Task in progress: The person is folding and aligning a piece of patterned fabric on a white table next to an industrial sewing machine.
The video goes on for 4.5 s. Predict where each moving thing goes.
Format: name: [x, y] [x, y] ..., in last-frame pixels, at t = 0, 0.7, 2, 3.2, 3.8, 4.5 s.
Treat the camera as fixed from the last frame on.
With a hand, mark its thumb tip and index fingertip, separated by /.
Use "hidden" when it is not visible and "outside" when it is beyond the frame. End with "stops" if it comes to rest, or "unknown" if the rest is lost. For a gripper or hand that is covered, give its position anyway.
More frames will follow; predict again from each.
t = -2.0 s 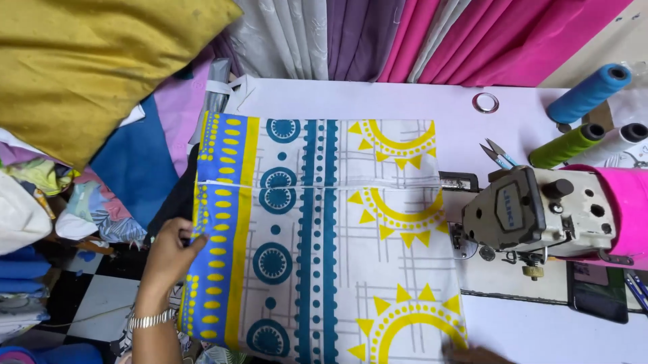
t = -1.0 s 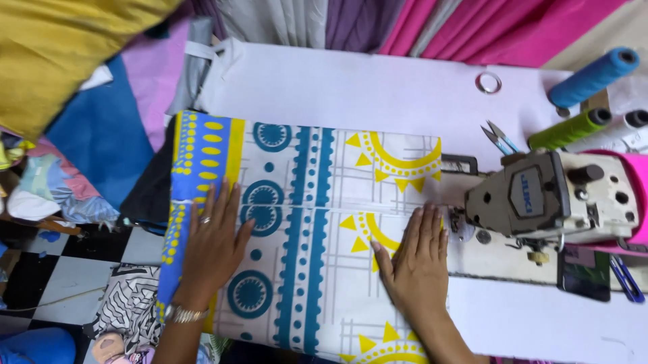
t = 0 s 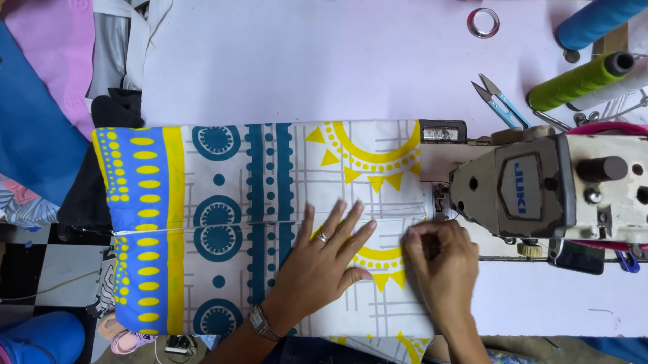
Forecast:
white, teal and yellow patterned fabric: [265, 229] [269, 232] [283, 229] stops
dark blue thread snips: [627, 259] [627, 259] hidden [447, 220] [486, 209] [524, 198]
left hand: [374, 274]/[375, 221] [376, 293]/[384, 245] [438, 190]/[437, 188] [447, 186]/[443, 188] [282, 148]/[286, 148] [223, 257]/[182, 236]
right hand: [414, 235]/[418, 236] [447, 261]/[453, 262] [549, 238]/[544, 221] [440, 213]/[452, 238] [493, 203]/[513, 217] [375, 245]/[384, 207]

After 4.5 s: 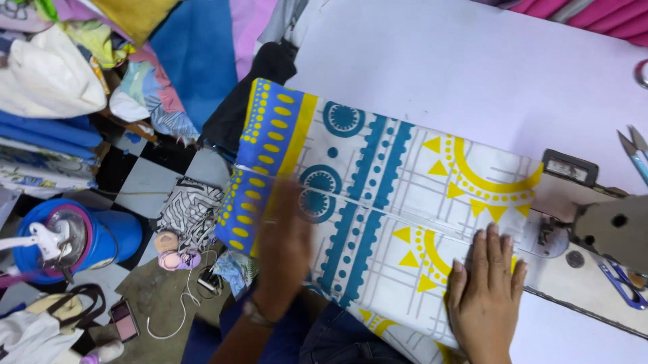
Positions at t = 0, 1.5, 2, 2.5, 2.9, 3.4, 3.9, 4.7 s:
white, teal and yellow patterned fabric: [377, 217] [363, 207] [373, 207] [372, 208] [375, 208] [375, 206] [365, 195] [363, 189]
left hand: [320, 222]/[302, 192] [313, 186]/[305, 188] [347, 200]/[339, 196] [334, 193]/[334, 194] [365, 205]/[360, 200] [333, 217]/[347, 219] [358, 220]/[359, 186] [356, 216]/[358, 192]
right hand: [460, 265]/[482, 233] [446, 259]/[468, 229] [453, 262]/[475, 232] [457, 262]/[477, 232] [457, 262]/[478, 233] [460, 273]/[484, 241] [374, 223]/[380, 215] [368, 209]/[376, 208]

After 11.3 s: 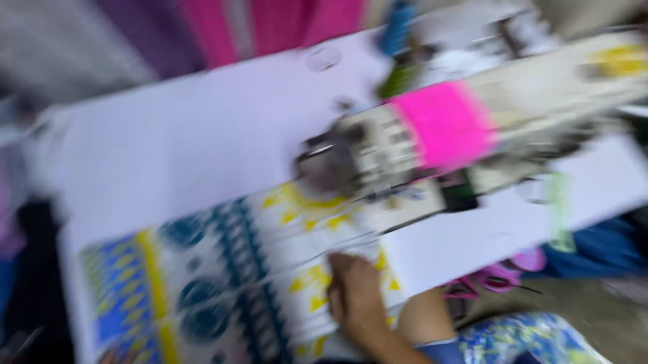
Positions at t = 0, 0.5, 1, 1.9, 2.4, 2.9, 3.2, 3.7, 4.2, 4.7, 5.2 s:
white, teal and yellow patterned fabric: [238, 283] [238, 283] [236, 280] [233, 280] [229, 282] [225, 272] [226, 281] [230, 281] [233, 281] [227, 294] [224, 299]
left hand: outside/[144, 359] [290, 314]/[272, 281] [280, 303]/[288, 290] [285, 297]/[292, 287] [288, 299]/[295, 284] [290, 298]/[298, 286] [292, 303]/[297, 286] [293, 307]/[297, 284] [315, 290]/[290, 251] [319, 323]/[291, 280] [345, 323]/[326, 278]
right hand: [339, 283]/[334, 257] [340, 276]/[342, 258] [303, 273]/[308, 266] [316, 264]/[322, 258] [340, 265]/[345, 260] [343, 260]/[346, 258] [361, 267]/[357, 262] [351, 296]/[359, 258] [328, 292]/[334, 248] [349, 296]/[352, 257] [345, 278]/[346, 270]

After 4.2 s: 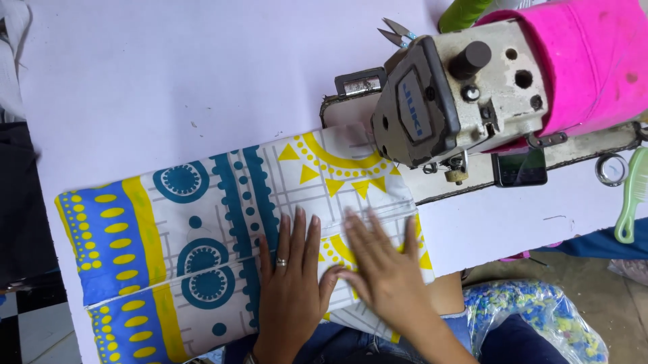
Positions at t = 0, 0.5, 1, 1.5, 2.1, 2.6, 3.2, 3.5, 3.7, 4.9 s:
white, teal and yellow patterned fabric: [248, 248] [241, 261] [236, 265] [242, 267] [241, 273] [250, 275] [250, 269] [240, 265] [249, 262] [249, 266]
dark blue thread snips: hidden hidden hidden hidden hidden outside [636, 270] [599, 220] [561, 206] [501, 257]
left hand: [342, 265]/[317, 220] [342, 299]/[315, 251] [372, 302]/[356, 254] [369, 306]/[364, 259] [347, 213]/[340, 187] [358, 213]/[347, 173] [364, 170]/[365, 149] [352, 167]/[355, 164] [366, 220]/[367, 176] [360, 168]/[359, 149]
right hand: [355, 266]/[367, 219] [379, 274]/[389, 233] [377, 255]/[379, 246] [410, 250]/[419, 241] [386, 274]/[392, 257] [365, 275]/[378, 253] [367, 273]/[359, 256] [469, 260]/[453, 241] [550, 230]/[561, 217] [474, 252]/[477, 232]

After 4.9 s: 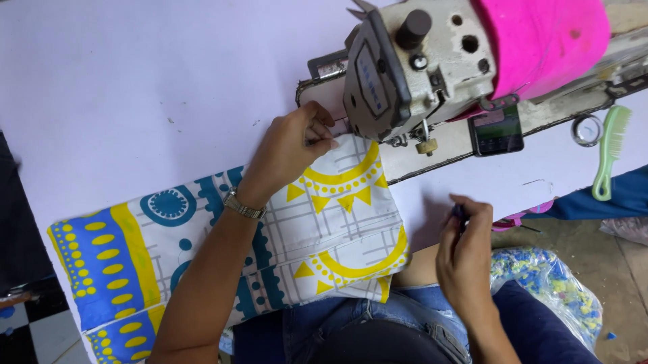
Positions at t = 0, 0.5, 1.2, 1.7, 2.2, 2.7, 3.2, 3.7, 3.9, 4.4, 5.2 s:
white, teal and yellow patterned fabric: [233, 251] [229, 245] [231, 243] [231, 252] [235, 271] [235, 270] [241, 267] [235, 267] [240, 261] [247, 270] [243, 266]
dark blue thread snips: [460, 215] hidden hidden [405, 219] [407, 233] [396, 212] [394, 223] [429, 226] [429, 208] [421, 191] [401, 197]
left hand: [334, 146]/[331, 127] [333, 136]/[323, 118] [353, 202]/[358, 157] [356, 203]/[330, 140] [361, 240]/[348, 180] [342, 177]/[333, 175] [346, 185]/[336, 166] [345, 173]/[336, 142] [345, 177]/[342, 144] [371, 195]/[379, 171] [322, 131]/[317, 119]
right hand: [451, 217]/[452, 198] [366, 245]/[374, 239] [443, 204]/[446, 183] [404, 227]/[411, 201] [389, 214]/[379, 217] [383, 201]/[366, 187] [388, 210]/[369, 203] [410, 212]/[396, 207] [418, 197]/[413, 187] [387, 191]/[407, 168] [385, 190]/[398, 180]

